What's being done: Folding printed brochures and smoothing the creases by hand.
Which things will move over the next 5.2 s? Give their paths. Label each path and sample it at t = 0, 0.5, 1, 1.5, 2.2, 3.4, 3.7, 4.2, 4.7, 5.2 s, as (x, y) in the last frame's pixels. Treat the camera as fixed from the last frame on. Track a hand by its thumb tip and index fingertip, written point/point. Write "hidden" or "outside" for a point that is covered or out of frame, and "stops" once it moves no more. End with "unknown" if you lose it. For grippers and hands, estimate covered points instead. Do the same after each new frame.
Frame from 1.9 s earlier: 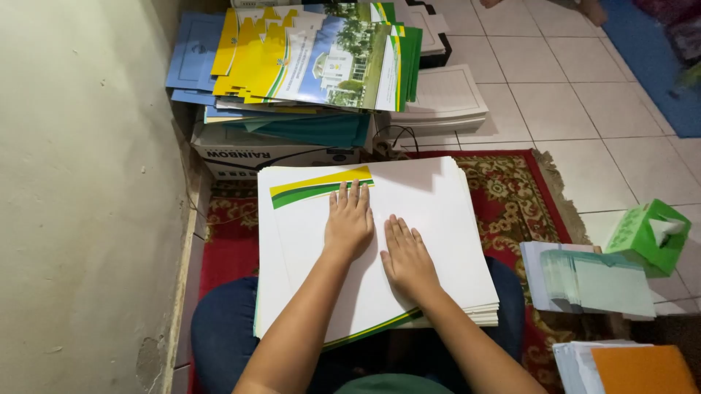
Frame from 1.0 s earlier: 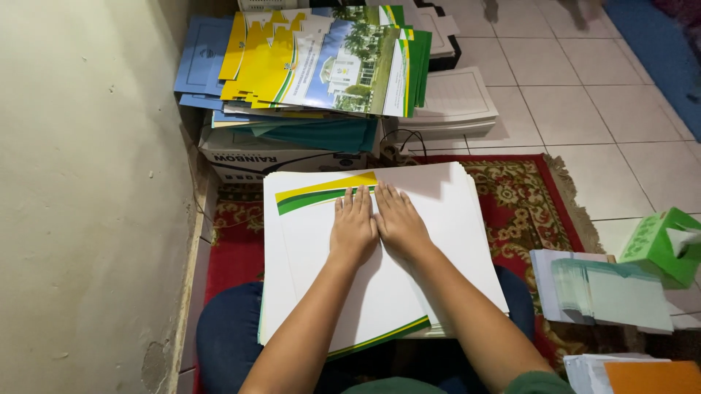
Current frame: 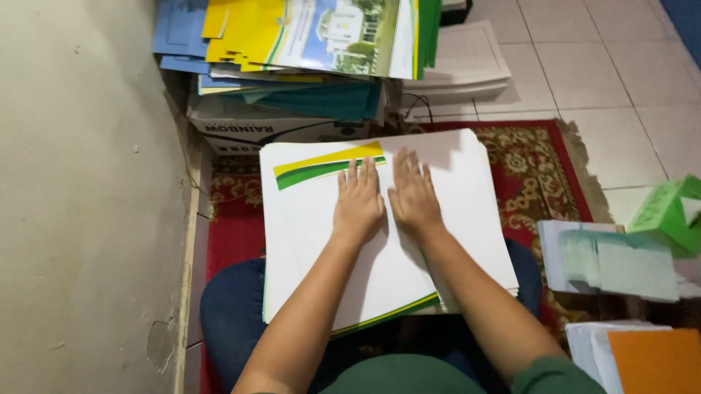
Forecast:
left hand: (379, 197)/(372, 161) (374, 197)/(374, 165) (377, 193)/(374, 164) (376, 194)/(374, 164) (398, 175)/(388, 149) (381, 176)/(369, 150) (380, 172)/(364, 148) (374, 187)/(371, 160) (389, 182)/(381, 155) (384, 177)/(365, 152)
right hand: (388, 192)/(397, 156) (395, 239)/(399, 209) (378, 179)/(377, 151) (380, 190)/(380, 162) (411, 274)/(414, 239) (376, 172)/(375, 138) (371, 167)/(376, 135) (402, 261)/(403, 227) stops

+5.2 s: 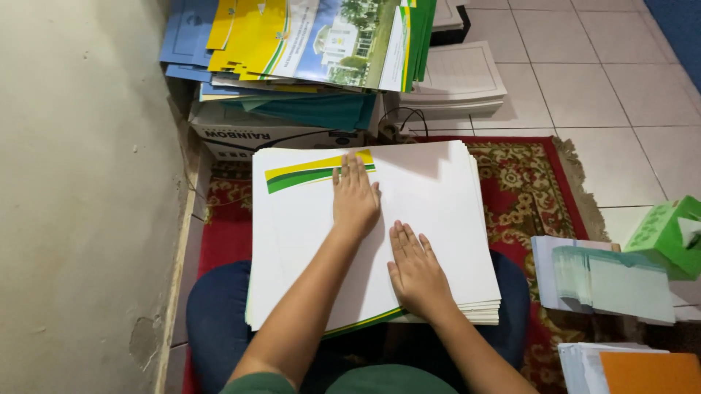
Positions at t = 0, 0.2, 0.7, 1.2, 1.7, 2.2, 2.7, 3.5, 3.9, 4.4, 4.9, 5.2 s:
folded brochure with yellow and green stripes: (331, 243) (336, 238) (344, 243) (340, 240) (342, 238) (344, 241) (336, 235) (332, 232) (339, 230) (440, 25) (326, 43) (326, 43)
left hand: (376, 183)/(359, 159) (369, 194)/(350, 170) (374, 186)/(348, 166) (363, 195)/(348, 169) (366, 196)/(350, 167) (368, 197)/(351, 170) (388, 180)/(375, 157) (385, 237)/(378, 207) (376, 236)/(366, 205) (362, 236)/(364, 218) (359, 236)/(359, 213) (365, 243)/(367, 221)
right hand: (390, 262)/(391, 230) (392, 260)/(394, 227) (359, 175)/(360, 146) (387, 244)/(387, 212) (381, 218)/(377, 188) (373, 201)/(373, 171) (394, 268)/(399, 235) (399, 264)/(398, 236) (399, 235)/(398, 226) (474, 71)/(468, 72) (349, 154)/(347, 138) (446, 226)/(448, 219)

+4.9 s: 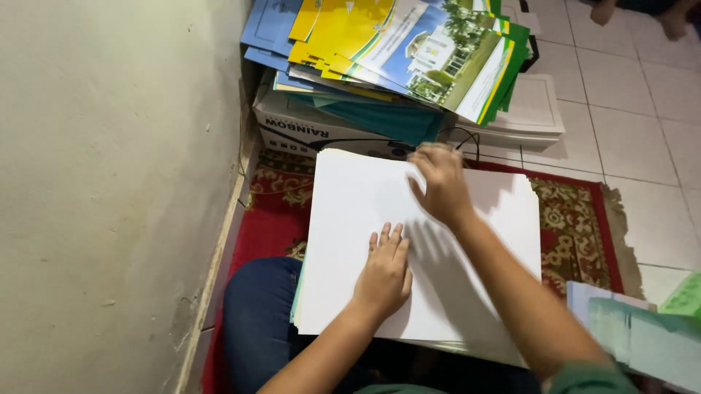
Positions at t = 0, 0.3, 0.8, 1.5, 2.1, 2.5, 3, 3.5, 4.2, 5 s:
brochure sheet with white inside: (418, 250) (418, 250) (428, 255) (439, 257) (438, 257) (432, 256) (439, 257) (394, 250) (375, 259) (371, 251)
left hand: (403, 264)/(406, 240) (405, 270)/(412, 249) (410, 272)/(420, 245) (418, 273)/(422, 246) (418, 274)/(421, 246) (419, 271)/(426, 243) (414, 269)/(418, 241) (314, 228)/(337, 218) (379, 265)/(378, 232) (399, 273)/(410, 251)
right hand: (407, 176)/(410, 160) (491, 270)/(495, 262) (522, 307)/(534, 296) (539, 308)/(538, 296) (547, 303)/(543, 292) (535, 308)/(548, 290) (555, 308)/(557, 305) (503, 314)/(496, 280) (446, 331)/(409, 302) (423, 297)/(419, 295)

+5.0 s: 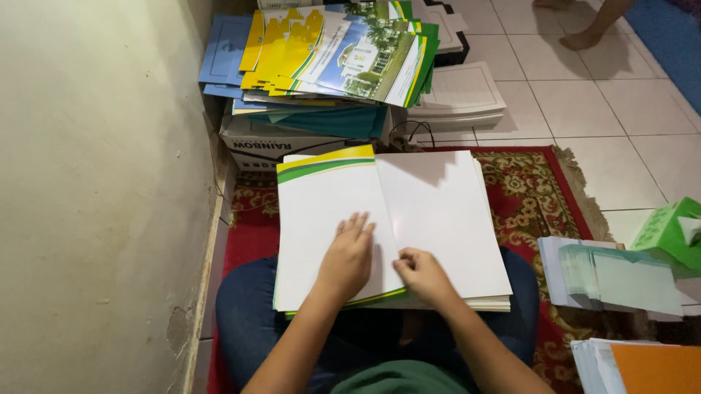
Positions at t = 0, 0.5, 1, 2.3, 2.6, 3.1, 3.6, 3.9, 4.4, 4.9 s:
brochure sheet with white inside: (336, 228) (350, 243) (349, 243) (355, 242) (355, 244) (358, 247) (356, 247) stops
left hand: (366, 244)/(374, 224) (391, 206)/(390, 183) (393, 204)/(391, 182) (391, 206)/(390, 181) (391, 208)/(391, 183) (398, 202)/(389, 177) (390, 200)/(379, 176) stops
right hand: (396, 265)/(394, 265) (425, 263)/(426, 248) (402, 255)/(406, 223) (390, 237)/(395, 208) (392, 236)/(396, 205) (390, 209)/(388, 181) (387, 203)/(386, 174) (377, 178)/(378, 151) (389, 217)/(388, 188) (389, 216)/(389, 187)

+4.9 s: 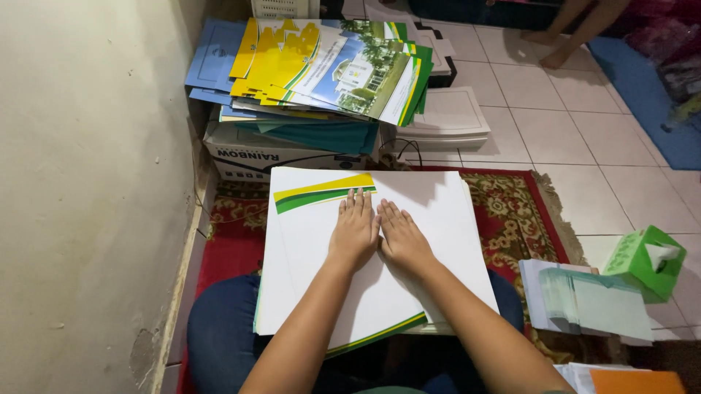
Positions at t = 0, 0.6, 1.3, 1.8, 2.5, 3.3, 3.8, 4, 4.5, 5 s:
right hand: (379, 236)/(379, 207) (372, 205)/(367, 176) (384, 272)/(391, 239) (365, 195)/(366, 169) (385, 265)/(391, 235) (368, 208)/(369, 179) (379, 251)/(385, 222) (394, 285)/(400, 254) (382, 234)/(381, 204) (367, 193)/(367, 171)

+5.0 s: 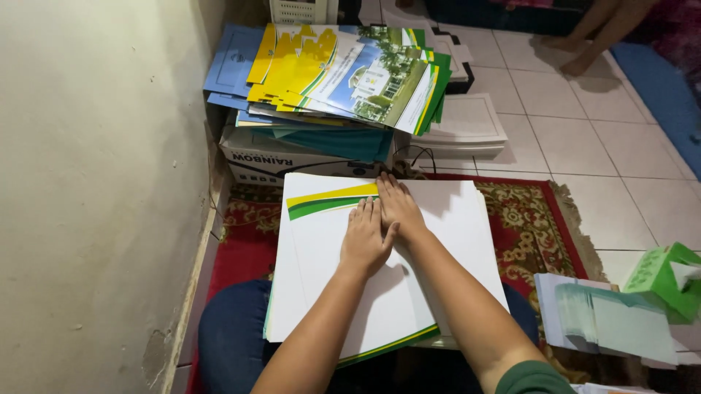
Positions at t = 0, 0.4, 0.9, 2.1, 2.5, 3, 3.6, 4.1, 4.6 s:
brochure sheet with white inside: (355, 274) (353, 269) (348, 266) (356, 270) (357, 266) (346, 267) (347, 268) (345, 266) (382, 244)
left hand: (400, 224)/(378, 202) (395, 223)/(377, 204) (401, 215)/(391, 193) (385, 211)/(383, 196) (384, 213)/(381, 193) (403, 234)/(390, 206) (398, 185)/(383, 162) (394, 244)/(380, 217) (368, 224)/(352, 194)
right hand: (378, 201)/(378, 178) (391, 244)/(393, 218) (400, 277)/(406, 246) (383, 206)/(381, 181) (394, 233)/(394, 205) (408, 298)/(415, 262) (407, 293)/(414, 257) (401, 286)/(415, 264) (443, 256)/(441, 252)

